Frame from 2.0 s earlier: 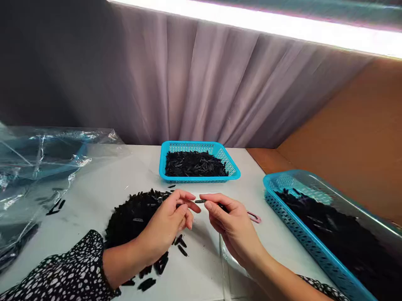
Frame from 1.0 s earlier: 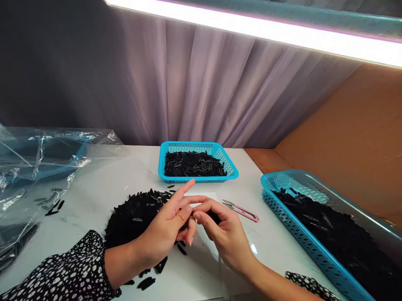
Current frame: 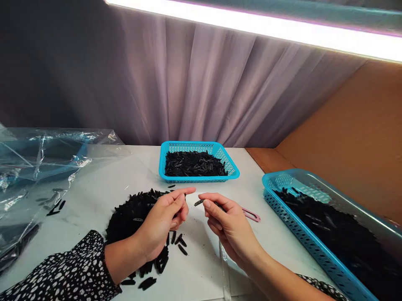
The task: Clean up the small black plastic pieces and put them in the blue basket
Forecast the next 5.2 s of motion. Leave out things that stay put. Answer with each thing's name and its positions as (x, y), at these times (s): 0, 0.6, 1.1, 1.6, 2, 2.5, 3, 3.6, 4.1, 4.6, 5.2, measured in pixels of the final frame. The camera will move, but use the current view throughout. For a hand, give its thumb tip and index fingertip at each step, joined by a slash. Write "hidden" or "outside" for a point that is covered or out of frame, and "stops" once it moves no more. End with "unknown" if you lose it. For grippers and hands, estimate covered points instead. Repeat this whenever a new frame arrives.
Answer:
first handful of small black plastic pieces: (212, 205) (211, 206) (207, 207) (207, 204) (212, 208) (219, 212) (219, 208) (221, 214) (224, 217) (199, 209) (202, 225)
left hand: (187, 192)/(194, 189) (194, 198)/(191, 202) (202, 206)/(193, 215) (194, 204)/(195, 198) (196, 197)/(192, 191) (199, 203)/(191, 187) (184, 190)/(189, 191) (197, 201)/(192, 201) (200, 203)/(196, 205) (159, 248)/(170, 219) (152, 226)/(159, 236)
right hand: (202, 199)/(198, 197) (207, 195)/(205, 200) (202, 199)/(205, 211) (204, 198)/(199, 200) (201, 199)/(202, 210) (200, 206)/(196, 206) (206, 201)/(200, 203) (218, 192)/(217, 209) (200, 207)/(196, 209) (203, 204)/(209, 217) (207, 222)/(215, 232)

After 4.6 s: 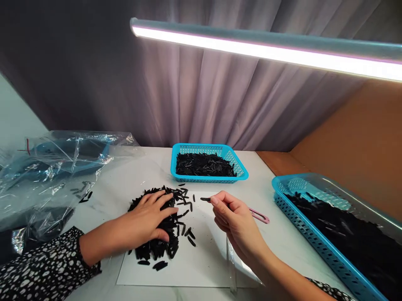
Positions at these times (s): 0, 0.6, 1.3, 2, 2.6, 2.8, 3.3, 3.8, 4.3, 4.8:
first handful of small black plastic pieces: (207, 200) (209, 211) (204, 159) hidden hidden hidden hidden hidden hidden hidden
second handful of small black plastic pieces: hidden (165, 218) (194, 203) (196, 194) (192, 203) (191, 205) (190, 203) (193, 196) (194, 199) (191, 190)
left hand: (171, 234)/(180, 210) (165, 214)/(171, 223) (207, 189)/(196, 202) (203, 184)/(203, 193) (207, 187)/(203, 201) (207, 189)/(204, 201) (204, 194)/(204, 194) (211, 192)/(203, 200) (217, 197)/(202, 209) (205, 195)/(204, 192)
right hand: (211, 195)/(216, 209) (213, 207)/(221, 219) (199, 157)/(201, 156) (216, 193)/(214, 194) (218, 193)/(214, 195) (218, 193)/(214, 195) (217, 194)/(214, 192) (217, 192)/(213, 191) (213, 192)/(215, 206) (216, 194)/(211, 192)

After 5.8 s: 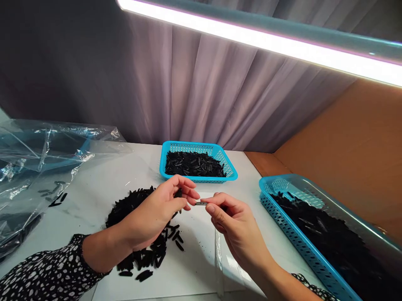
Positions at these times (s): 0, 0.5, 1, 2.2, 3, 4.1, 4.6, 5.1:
white-handled craft knife: (218, 253) (218, 253) (218, 253) (298, 237) (271, 254) (223, 265) (252, 255) (240, 259)
second handful of small black plastic pieces: (178, 194) (182, 200) (180, 200) (177, 209) (176, 198) (175, 199) (169, 197) (169, 197)
left hand: (196, 199)/(196, 190) (203, 207)/(199, 203) (201, 203)/(198, 203) (199, 205)/(188, 217) (203, 201)/(188, 200) (205, 206)/(189, 203) (199, 203)/(189, 204) (203, 204)/(191, 204)
right hand: (207, 204)/(202, 206) (207, 202)/(202, 204) (214, 173)/(205, 168) (235, 200)/(210, 202) (205, 213)/(206, 216) (208, 225)/(197, 229) (220, 213)/(216, 225) (213, 221)/(206, 232)

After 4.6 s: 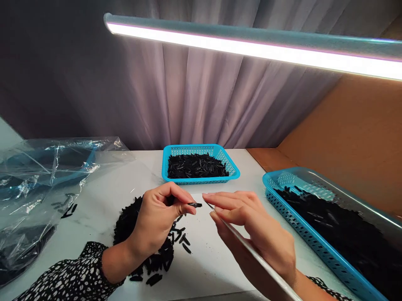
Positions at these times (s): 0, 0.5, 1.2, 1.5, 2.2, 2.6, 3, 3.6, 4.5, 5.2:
white-handled craft knife: (251, 250) (241, 255) (244, 256) (247, 250) (223, 252) stops
second handful of small black plastic pieces: (170, 201) (170, 201) (173, 203) (173, 203) (180, 202) (185, 197) (189, 196) (191, 197) (193, 201) (195, 206)
left hand: (200, 204)/(189, 205) (202, 204)/(191, 205) (204, 209)/(192, 209) (203, 208)/(191, 206) (202, 196)/(191, 206) (197, 199)/(196, 186) (194, 195)/(194, 183) (199, 191)/(201, 194) (206, 201)/(198, 201) (204, 205)/(205, 202)
right hand: (219, 212)/(216, 224) (213, 220)/(207, 231) (217, 216)/(209, 223) (219, 204)/(212, 214) (208, 205)/(198, 203) (208, 194)/(208, 196) (212, 186)/(215, 188) (202, 200)/(199, 201) (201, 203)/(206, 212) (209, 209)/(210, 206)

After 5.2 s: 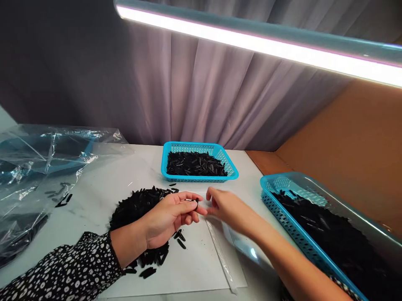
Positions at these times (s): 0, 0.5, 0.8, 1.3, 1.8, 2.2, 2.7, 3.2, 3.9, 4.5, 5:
white-handled craft knife: (219, 250) (231, 241) (244, 207) (236, 246) (235, 253) (235, 253) (228, 256) (237, 252) (239, 254) (230, 259) (253, 251)
second handful of small black plastic pieces: (193, 202) (193, 204) (194, 208) (197, 216) (197, 217) (197, 216) (200, 216) (196, 215) (193, 213) (197, 214) (193, 212)
left hand: (203, 203)/(203, 200) (202, 203)/(199, 201) (201, 207)/(200, 205) (206, 214)/(200, 214) (206, 214)/(198, 215) (206, 214)/(197, 215) (208, 216)/(196, 216) (208, 216)/(199, 214) (207, 214)/(199, 213) stops
right hand: (206, 207)/(207, 203) (211, 214)/(212, 216) (230, 203)/(226, 198) (215, 232)/(216, 233) (213, 234)/(210, 234) (212, 233)/(211, 236) (213, 229)/(207, 232) (215, 232)/(212, 233) (215, 232)/(213, 236) (216, 231)/(206, 232) (222, 221)/(221, 226)

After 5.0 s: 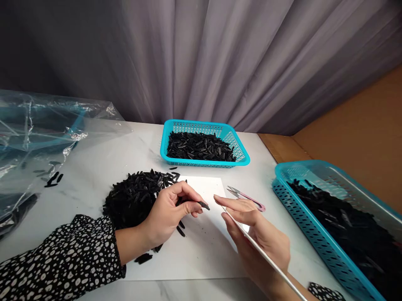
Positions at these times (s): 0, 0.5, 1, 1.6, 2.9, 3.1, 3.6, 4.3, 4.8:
white-handled craft knife: (262, 253) (245, 255) (254, 253) (216, 247) stops
second handful of small black plastic pieces: (192, 202) (192, 203) (191, 204) (193, 204) (194, 192) (199, 198) (205, 207) (207, 214) (206, 215)
left hand: (206, 204)/(201, 202) (204, 204)/(200, 203) (202, 207)/(199, 205) (204, 205)/(199, 207) (202, 198)/(201, 186) (210, 208)/(206, 192) (216, 217)/(207, 202) (218, 220)/(207, 207) (216, 220)/(202, 206)
right hand: (226, 214)/(225, 222) (222, 228)/(217, 237) (228, 218)/(223, 219) (218, 206)/(213, 205) (214, 209)/(210, 210) (218, 209)/(212, 201) (220, 213)/(222, 213) (218, 213)/(221, 221) (218, 213)/(220, 220)

